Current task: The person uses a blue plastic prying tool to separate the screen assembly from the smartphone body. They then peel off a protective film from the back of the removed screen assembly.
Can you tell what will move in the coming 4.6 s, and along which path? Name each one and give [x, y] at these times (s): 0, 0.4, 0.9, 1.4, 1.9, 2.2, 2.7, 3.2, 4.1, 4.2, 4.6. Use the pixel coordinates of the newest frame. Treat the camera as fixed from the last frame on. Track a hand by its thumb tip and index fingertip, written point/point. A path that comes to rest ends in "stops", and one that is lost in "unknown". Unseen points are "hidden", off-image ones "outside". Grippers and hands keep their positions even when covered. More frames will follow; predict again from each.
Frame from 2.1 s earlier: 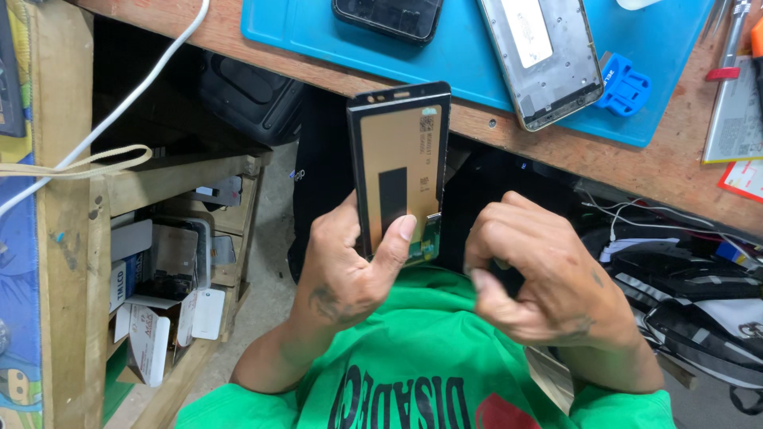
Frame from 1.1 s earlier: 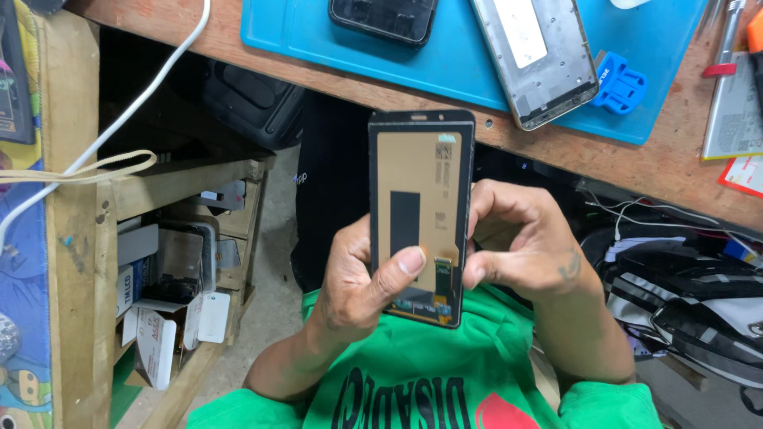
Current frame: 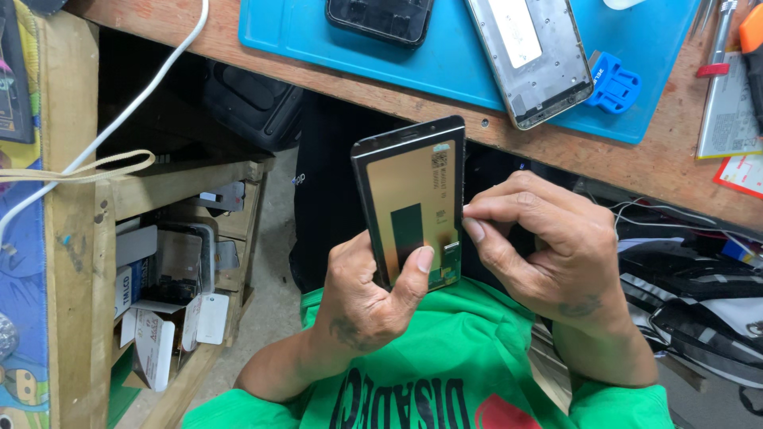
phone screen assembly with copper-colored back: [412, 209] [437, 215] [444, 216] [408, 194] [401, 200] [411, 207] [420, 211] [435, 215] [412, 206] stops
left hand: [428, 253]/[431, 242] [438, 256]/[440, 239] [442, 253]/[442, 236] [416, 237]/[418, 224] [412, 245]/[420, 234] [418, 250]/[428, 234] [427, 251]/[433, 232] [436, 251]/[429, 240] [412, 245]/[426, 227] [413, 247]/[428, 226] [415, 249]/[430, 231]
right hand: [469, 219]/[474, 208] [482, 225]/[487, 219] [487, 232]/[491, 224] [479, 273]/[484, 262] [470, 207]/[467, 200] [466, 213]/[467, 201] [471, 211]/[478, 206] [477, 217]/[488, 216] [490, 216]/[497, 227] [485, 203]/[486, 216] [467, 214]/[469, 205]

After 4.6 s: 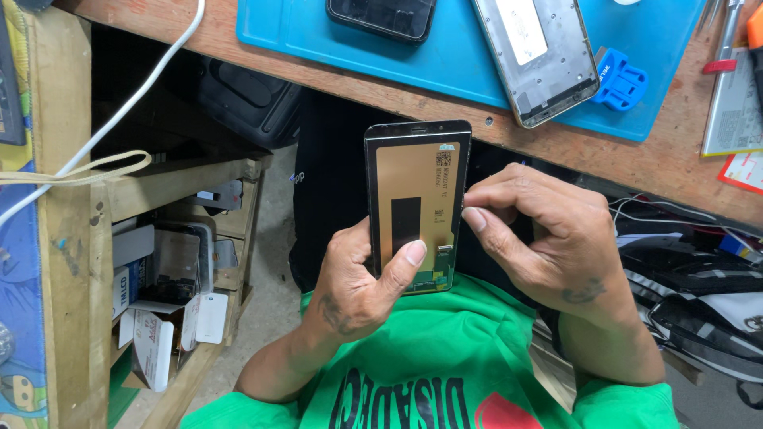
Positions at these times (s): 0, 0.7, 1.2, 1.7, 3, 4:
phone screen assembly with copper-colored back: [416, 209] [439, 215] [435, 211] [405, 196] [437, 213] [389, 189]
left hand: [417, 248]/[433, 230] [434, 250]/[436, 237] [427, 244]/[433, 233] [408, 234]/[414, 221] [427, 246]/[425, 236] [397, 222]/[403, 212]
right hand: [471, 213]/[473, 203] [485, 217]/[492, 211] [481, 237]/[489, 229] [491, 278]/[498, 267] [483, 207]/[492, 202] [454, 281]/[455, 271]

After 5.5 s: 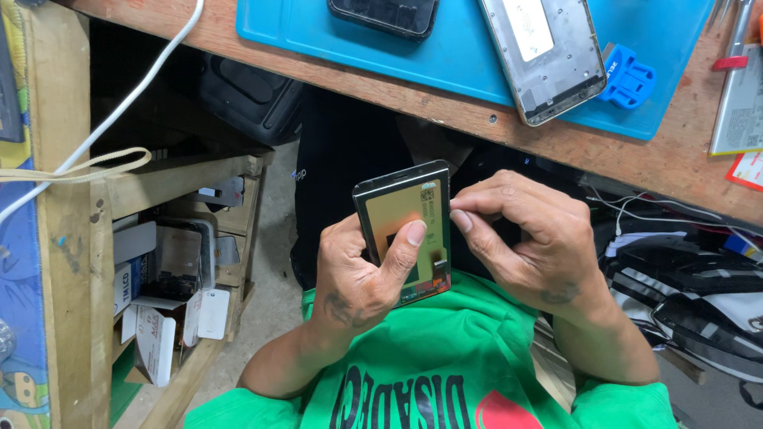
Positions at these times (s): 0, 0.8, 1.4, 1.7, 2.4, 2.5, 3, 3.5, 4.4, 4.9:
phone screen assembly with copper-colored back: [408, 235] [424, 233] [402, 222] [385, 215] [407, 241] [408, 242] [415, 241] [427, 235] [414, 241] [409, 247]
left hand: [418, 229]/[422, 223] [436, 227]/[438, 214] [417, 214]/[416, 209] [397, 204]/[398, 202] [419, 228]/[429, 217] [420, 229]/[428, 219] [431, 234]/[433, 227] [437, 235]/[441, 218] [424, 231]/[425, 226] [420, 232]/[431, 222]
right hand: [459, 215]/[460, 204] [477, 228]/[485, 223] [464, 265]/[467, 257] [448, 357]/[444, 344] [466, 205]/[463, 196] [465, 205]/[465, 198] [468, 205]/[475, 203] [477, 213]/[488, 208] [486, 256]/[494, 247] [489, 202]/[484, 217]

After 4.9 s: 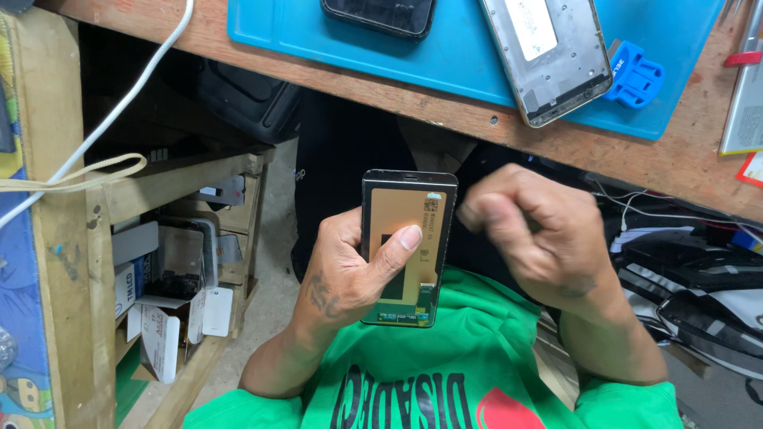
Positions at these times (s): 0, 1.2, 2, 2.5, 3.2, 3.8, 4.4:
phone screen assembly with copper-colored back: [404, 249] [422, 240] [398, 241] [397, 245] [417, 244] [421, 243] [394, 232]
left hand: [414, 233]/[426, 222] [434, 237]/[437, 221] [410, 227]/[413, 221] [408, 232]/[418, 223] [429, 236]/[431, 220] [432, 239]/[430, 232] [406, 217]/[413, 206]
right hand: [485, 201]/[481, 217] [480, 208]/[489, 203] [498, 249]/[506, 239] [466, 200]/[462, 187] [474, 206]/[481, 201] [484, 226]/[492, 215] [476, 270]/[482, 262]

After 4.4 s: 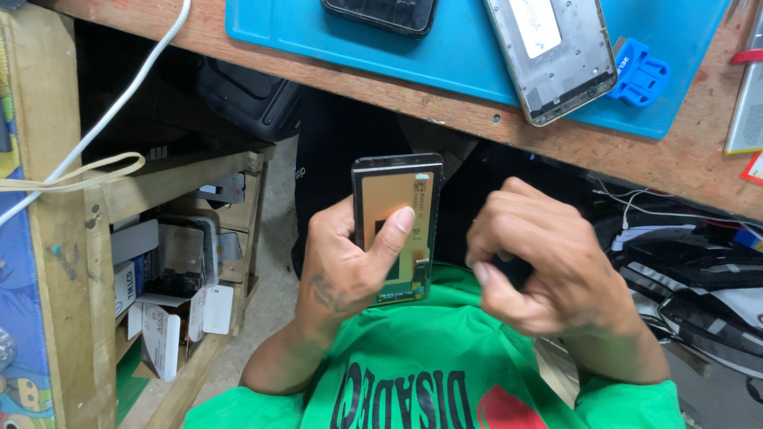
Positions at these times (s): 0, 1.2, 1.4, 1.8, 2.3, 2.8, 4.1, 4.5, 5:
phone screen assembly with copper-colored back: [396, 230] [418, 247] [424, 247] [418, 236] [415, 244] [420, 243] [427, 241] [413, 245] [411, 245]
left hand: [408, 215]/[415, 203] [433, 240]/[436, 224] [438, 241]/[440, 226] [433, 231]/[437, 220] [427, 234]/[436, 221] [438, 235]/[440, 225] [442, 238]/[440, 228] [429, 233]/[433, 229] [424, 233]/[432, 224]
right hand: [478, 269]/[485, 261] [482, 207]/[487, 188] [486, 203]/[495, 199] [495, 225]/[498, 218] [486, 193]/[491, 185] [480, 197]/[487, 191] [498, 219]/[503, 213] [520, 221]/[523, 227] [485, 187]/[481, 177]

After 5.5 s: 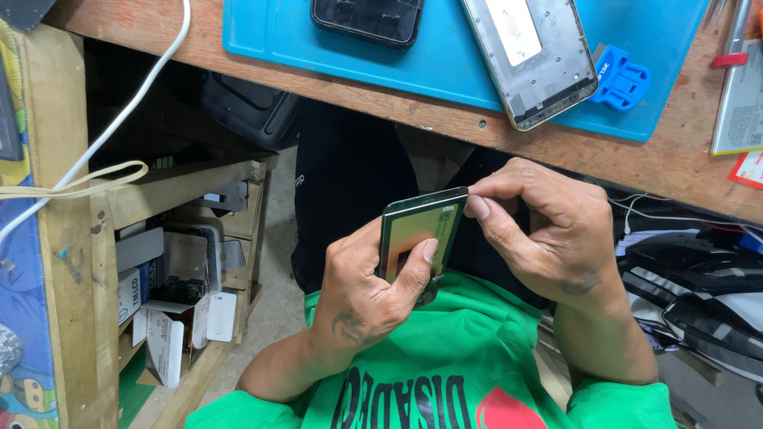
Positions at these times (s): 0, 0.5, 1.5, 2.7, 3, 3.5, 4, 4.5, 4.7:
phone screen assembly with copper-colored back: [418, 248] [425, 245] [419, 281] stops
left hand: [432, 243]/[433, 234] [438, 245]/[437, 232] [437, 266]/[447, 257] [436, 266]/[437, 270] [436, 265]/[432, 278] [431, 268]/[423, 292] [432, 266]/[430, 279] stops
right hand: [475, 202]/[477, 195] [480, 202]/[489, 204] [481, 217]/[482, 205] [485, 222]/[485, 212] [486, 232]/[481, 223] [477, 225]/[487, 235] [474, 225]/[480, 220] [490, 218]/[495, 214] [483, 217]/[487, 212]

